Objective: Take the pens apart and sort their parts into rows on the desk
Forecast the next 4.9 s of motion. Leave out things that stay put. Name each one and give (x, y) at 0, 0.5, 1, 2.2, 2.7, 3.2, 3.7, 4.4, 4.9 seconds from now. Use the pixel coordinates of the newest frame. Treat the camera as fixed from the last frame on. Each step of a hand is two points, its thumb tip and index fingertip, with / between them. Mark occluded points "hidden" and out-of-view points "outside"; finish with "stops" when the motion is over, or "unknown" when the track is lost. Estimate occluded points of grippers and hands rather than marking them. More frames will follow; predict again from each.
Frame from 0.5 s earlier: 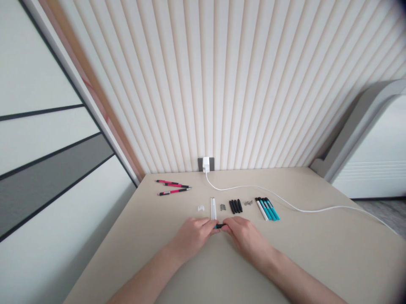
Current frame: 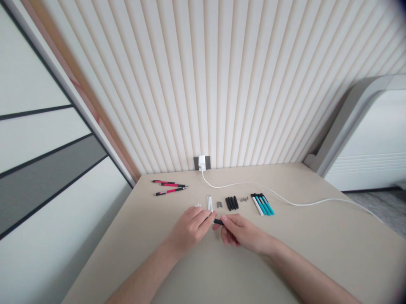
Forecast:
teal pen barrel: hidden hidden (212, 227) (213, 230) (215, 220) (216, 222) (214, 224) (214, 217) (214, 218)
black pen grip: (219, 222) (218, 225) (218, 225) hidden (226, 223) (227, 221) (226, 226) (225, 216) (225, 217)
left hand: (210, 221)/(218, 215) (210, 226)/(216, 221) (214, 230)/(217, 229) (217, 233)/(210, 241) (206, 223)/(210, 217) (209, 222)/(206, 231) (207, 225)/(206, 222) (208, 219)/(204, 226) (209, 221)/(205, 225)
right hand: (221, 215)/(219, 236) (222, 224)/(225, 236) (220, 228)/(224, 233) (222, 230)/(225, 236) (227, 219)/(225, 233) (228, 222)/(230, 229) (227, 223)/(225, 237) (227, 220)/(225, 223) (230, 216)/(230, 225)

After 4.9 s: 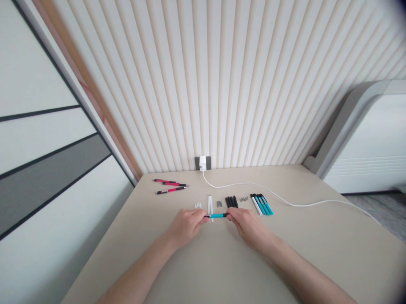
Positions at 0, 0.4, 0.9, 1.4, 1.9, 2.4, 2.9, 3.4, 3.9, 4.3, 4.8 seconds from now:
teal pen barrel: (214, 216) (214, 216) (215, 218) (213, 216) (213, 218) (212, 214) (212, 213) (213, 212) (209, 205) stops
black pen grip: (225, 215) (226, 214) (226, 216) (226, 215) (226, 215) (224, 212) (224, 211) (225, 209) (221, 201) stops
metal pen tip: hidden hidden hidden hidden hidden hidden (230, 209) (231, 208) (248, 189) (248, 198) (247, 200)
left hand: (209, 219)/(205, 223) (208, 217)/(204, 227) (209, 220)/(205, 223) (206, 218)/(205, 219) (206, 216)/(203, 228) (205, 216)/(202, 223) (205, 216)/(205, 220) (206, 216)/(206, 217) (202, 210)/(202, 215) stops
right hand: (229, 215)/(230, 224) (228, 218)/(225, 220) (231, 216)/(231, 225) (229, 217)/(225, 220) (231, 215)/(227, 219) (231, 211)/(228, 218) (230, 209)/(227, 209) (230, 210)/(228, 208) (251, 192)/(246, 190) (251, 200)/(250, 200) (251, 202)/(249, 202)

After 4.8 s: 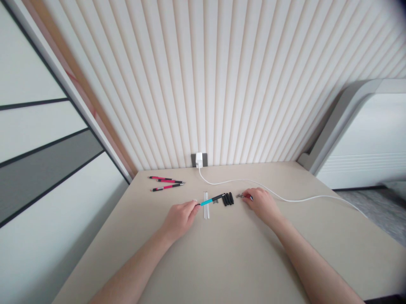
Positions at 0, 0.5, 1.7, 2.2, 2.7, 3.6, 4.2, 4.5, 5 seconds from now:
teal pen barrel: (205, 203) (206, 204) (210, 215) (212, 219) (213, 219) (216, 227) (217, 227) (217, 224) (211, 224)
black pen grip: (217, 198) (218, 200) (221, 214) (222, 218) (221, 217) (226, 236) hidden hidden hidden
left hand: (199, 207)/(197, 211) (200, 208)/(199, 211) (205, 216)/(204, 220) (207, 222)/(203, 221) (208, 219)/(202, 231) (209, 218)/(216, 218) (207, 222)/(208, 224) (208, 225)/(207, 228) (213, 227)/(206, 237)
right hand: (246, 198)/(244, 198) (245, 195)/(242, 194) (223, 214)/(222, 222) (223, 218)/(228, 231) (225, 216)/(225, 224) (220, 226)/(218, 242) (221, 229)/(226, 239) (224, 225)/(224, 230) (222, 224)/(223, 229)

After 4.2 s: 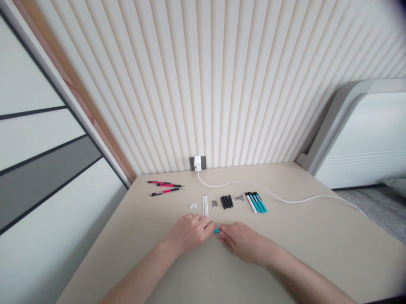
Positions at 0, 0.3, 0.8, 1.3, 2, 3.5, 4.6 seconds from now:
teal pen barrel: (216, 231) (216, 228) (211, 228) (211, 217) (213, 213) (212, 220) (208, 208)
left hand: (206, 226)/(208, 228) (207, 229)/(207, 232) (212, 231)/(206, 241) (207, 220)/(208, 212) (203, 214)/(204, 210) (211, 222)/(206, 233) (211, 210)/(205, 220)
right hand: (221, 232)/(226, 242) (224, 229)/(224, 234) (222, 228)/(222, 233) (224, 220)/(223, 225) (225, 212)/(224, 224) (219, 221)/(222, 225) (217, 206)/(218, 208)

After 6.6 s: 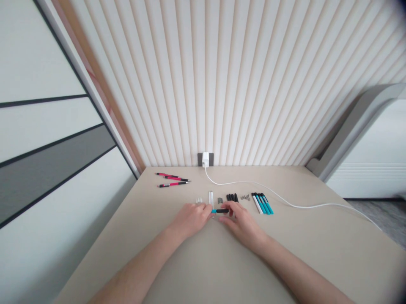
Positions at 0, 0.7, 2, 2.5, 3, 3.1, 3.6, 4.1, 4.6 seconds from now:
black pen grip: (222, 211) (221, 213) (225, 204) (240, 193) (235, 197) (233, 198) (228, 209) stops
white ink refill: hidden hidden (215, 207) (214, 197) (208, 192) stops
small metal spring: hidden hidden hidden (222, 193) (217, 186) (217, 187) stops
left hand: (212, 215)/(206, 214) (213, 218)/(207, 217) (204, 214)/(216, 204) (199, 206)/(206, 200) stops
right hand: (223, 214)/(221, 210) (224, 213)/(221, 214) (230, 206)/(227, 204) (241, 194)/(240, 192) (238, 198)/(231, 195) (236, 197)/(229, 195) (231, 208)/(227, 207) (229, 209)/(226, 208) (230, 206)/(226, 197)

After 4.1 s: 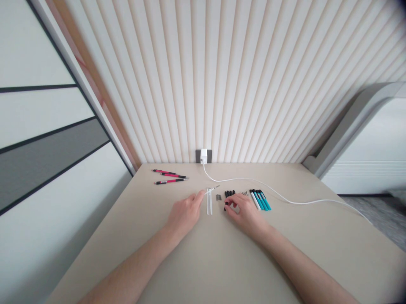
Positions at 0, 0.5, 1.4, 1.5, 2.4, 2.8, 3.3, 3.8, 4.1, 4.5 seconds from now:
white ink refill: (210, 191) (210, 191) (210, 191) (211, 191) (210, 192) (210, 193) (217, 204) (201, 185) stops
left hand: (198, 201)/(204, 195) (198, 201)/(203, 194) (199, 202)/(204, 195) (199, 202)/(204, 195) (198, 202)/(203, 196) (198, 203)/(204, 198) (202, 211)/(212, 205) (192, 197)/(195, 192) stops
right hand: (228, 206)/(225, 205) (229, 203)/(225, 194) (222, 195)/(221, 196) (223, 195)/(221, 196) (226, 197)/(223, 196) (228, 196)/(223, 191) (229, 203)/(223, 203) (222, 197)/(221, 200) (214, 195)/(215, 200) (215, 198)/(217, 201)

